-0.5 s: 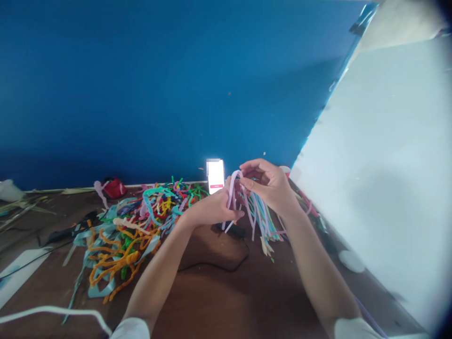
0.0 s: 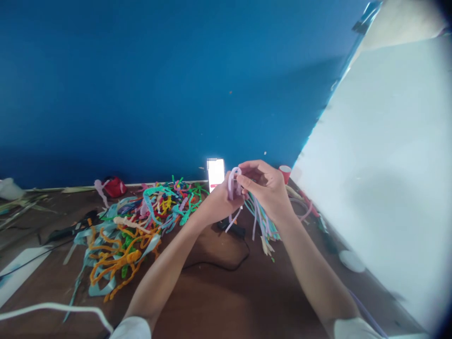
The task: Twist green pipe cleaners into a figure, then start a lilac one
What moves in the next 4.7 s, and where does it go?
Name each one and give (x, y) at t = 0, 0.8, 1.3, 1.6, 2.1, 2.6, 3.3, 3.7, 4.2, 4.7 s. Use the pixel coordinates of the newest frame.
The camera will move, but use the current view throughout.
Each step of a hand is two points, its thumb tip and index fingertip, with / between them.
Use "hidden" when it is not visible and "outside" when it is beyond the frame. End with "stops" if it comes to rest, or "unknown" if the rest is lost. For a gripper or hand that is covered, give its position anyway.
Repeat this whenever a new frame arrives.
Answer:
looped bunch of lilac pipe cleaners: (234, 182) (237, 183) (237, 184) (236, 182) (237, 182) (240, 179) (241, 176) (245, 182) (247, 177) (248, 176)
left hand: (245, 198)/(245, 187) (243, 203)/(246, 204) (249, 201)/(248, 201) (245, 199)/(245, 192) (249, 203)/(244, 201) (257, 206)/(251, 202) (243, 182)/(239, 195) (243, 190)/(238, 194) (246, 190)/(245, 187) (237, 174)/(241, 186)
right hand: (239, 177)/(239, 169) (246, 177)/(241, 167) (241, 178)/(236, 175) (241, 176)/(237, 175) (240, 176)/(238, 178) (238, 175)/(236, 179) (246, 177)/(237, 176) (245, 189)/(237, 180) (249, 184)/(240, 181) (246, 187)/(239, 180)

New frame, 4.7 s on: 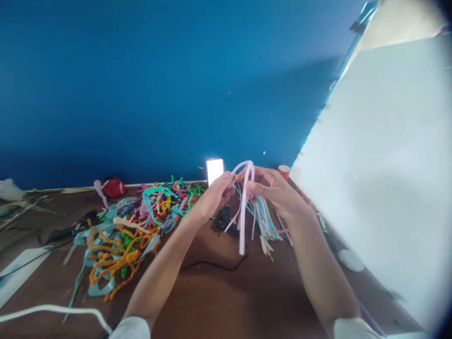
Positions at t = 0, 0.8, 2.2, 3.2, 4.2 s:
looped bunch of lilac pipe cleaners: (246, 175) (242, 176) (250, 172) (252, 171) (230, 160)
left hand: (235, 174)/(240, 186) (250, 194)/(242, 180) (246, 180)/(243, 195) (245, 182)/(247, 190) (232, 168)/(229, 183)
right hand: (244, 187)/(237, 180) (242, 178)/(241, 184) (243, 182)/(239, 185) (239, 176)/(243, 179) (247, 208)/(240, 210)

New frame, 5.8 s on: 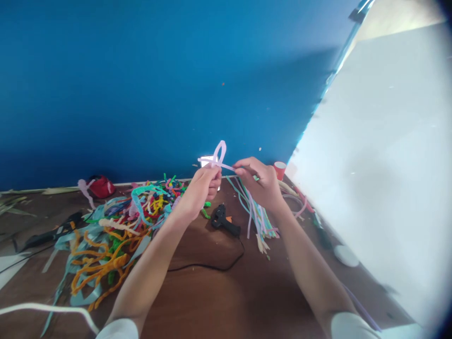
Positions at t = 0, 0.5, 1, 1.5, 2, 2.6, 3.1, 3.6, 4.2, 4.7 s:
looped bunch of lilac pipe cleaners: (218, 157) (220, 157) (229, 163) (229, 164) (228, 162) (231, 162) (234, 162) (235, 162) (238, 161) (232, 161)
single lilac pipe cleaner: (226, 167) (223, 171) (226, 171) (226, 170) (226, 170) (224, 168) (226, 168) (243, 212) (246, 209) (224, 169)
left hand: (221, 166)/(218, 178) (219, 170)/(216, 178) (226, 169)/(225, 183) (226, 172)/(221, 188) (223, 172)/(220, 183) (230, 177)/(230, 189) (228, 170)/(222, 188) (232, 174)/(224, 190) (234, 171)/(226, 184) (225, 171)/(223, 185)
right hand: (237, 170)/(233, 171) (236, 177)/(227, 174) (233, 171)/(230, 176) (233, 172)/(232, 177) (234, 175)/(226, 176) (234, 173)/(231, 180) (233, 173)/(231, 181) (232, 171)/(231, 174) (233, 170)/(231, 174) (231, 178)/(238, 189)

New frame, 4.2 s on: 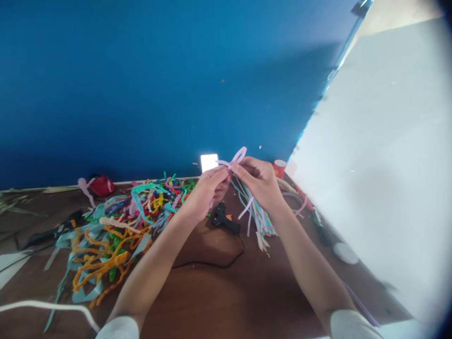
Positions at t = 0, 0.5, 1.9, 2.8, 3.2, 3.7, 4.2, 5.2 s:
looped bunch of lilac pipe cleaners: (237, 158) (232, 159) (241, 166) (244, 169) (244, 167) (247, 176) (247, 186) (249, 183)
single lilac pipe cleaner: (246, 207) (224, 167) (229, 173) (229, 164) (245, 200) (235, 176) hidden hidden
left hand: (233, 169)/(226, 182) (224, 169)/(223, 183) (226, 166)/(227, 191) (230, 167)/(227, 170) (229, 169)/(231, 167) (236, 170)/(238, 180) (239, 184)/(231, 196) (243, 187)/(240, 196)
right hand: (232, 168)/(231, 172) (230, 176)/(238, 187) (233, 178)/(230, 173) (232, 176)/(231, 172) (233, 175)/(231, 172) (240, 180)/(233, 177) (240, 190)/(235, 191) (246, 189)/(246, 188)

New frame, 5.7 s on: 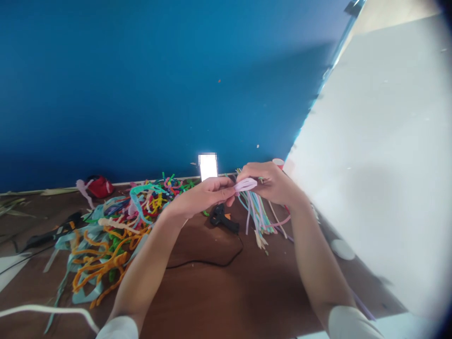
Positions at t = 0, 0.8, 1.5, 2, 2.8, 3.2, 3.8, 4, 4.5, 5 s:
looped bunch of lilac pipe cleaners: (244, 186) (247, 180) (248, 182) (247, 179) (245, 180) (239, 185) (237, 170) (240, 174) (243, 191) (227, 178)
single lilac pipe cleaner: hidden hidden hidden hidden hidden (253, 176) (284, 181) (294, 184) (236, 188) (229, 179)
left hand: (239, 191)/(236, 200) (241, 184)/(233, 192) (240, 184)/(237, 191) (239, 177)/(238, 192) (238, 182)/(230, 187) (231, 183)/(231, 188) (232, 174)/(231, 177) (234, 176)/(233, 178) (236, 189)/(235, 193) (223, 176)/(223, 185)
right hand: (241, 185)/(239, 190) (240, 190)/(235, 183) (237, 188)/(240, 188) (239, 180)/(240, 186) (243, 182)/(236, 178) (244, 180)/(243, 182) (232, 185)/(238, 195) (233, 184)/(236, 191) (238, 181)/(243, 187) (228, 182)/(232, 191)

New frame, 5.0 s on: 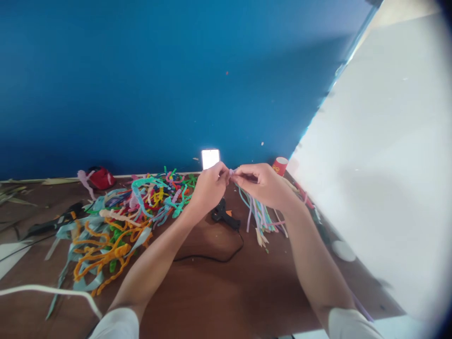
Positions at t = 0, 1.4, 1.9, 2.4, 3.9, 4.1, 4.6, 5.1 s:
looped bunch of lilac pipe cleaners: (232, 174) (238, 163) (245, 197) (241, 162) (240, 161) (249, 175) (237, 175) (248, 164)
single lilac pipe cleaner: (234, 175) (233, 172) (238, 190) (233, 171) (233, 174) (237, 178) (236, 174) (238, 171)
left hand: (227, 172)/(227, 181) (233, 167)/(228, 173) (239, 193)/(233, 200) (233, 168)/(230, 177) (231, 167)/(228, 177) (239, 177)/(231, 186) (235, 176)/(229, 186) (239, 172)/(234, 183)
right hand: (234, 178)/(236, 188) (236, 178)/(241, 185) (240, 184)/(244, 184) (236, 176)/(241, 184) (237, 180)/(236, 184) (238, 183)/(241, 185) (240, 174)/(242, 183) (240, 178)/(243, 182)

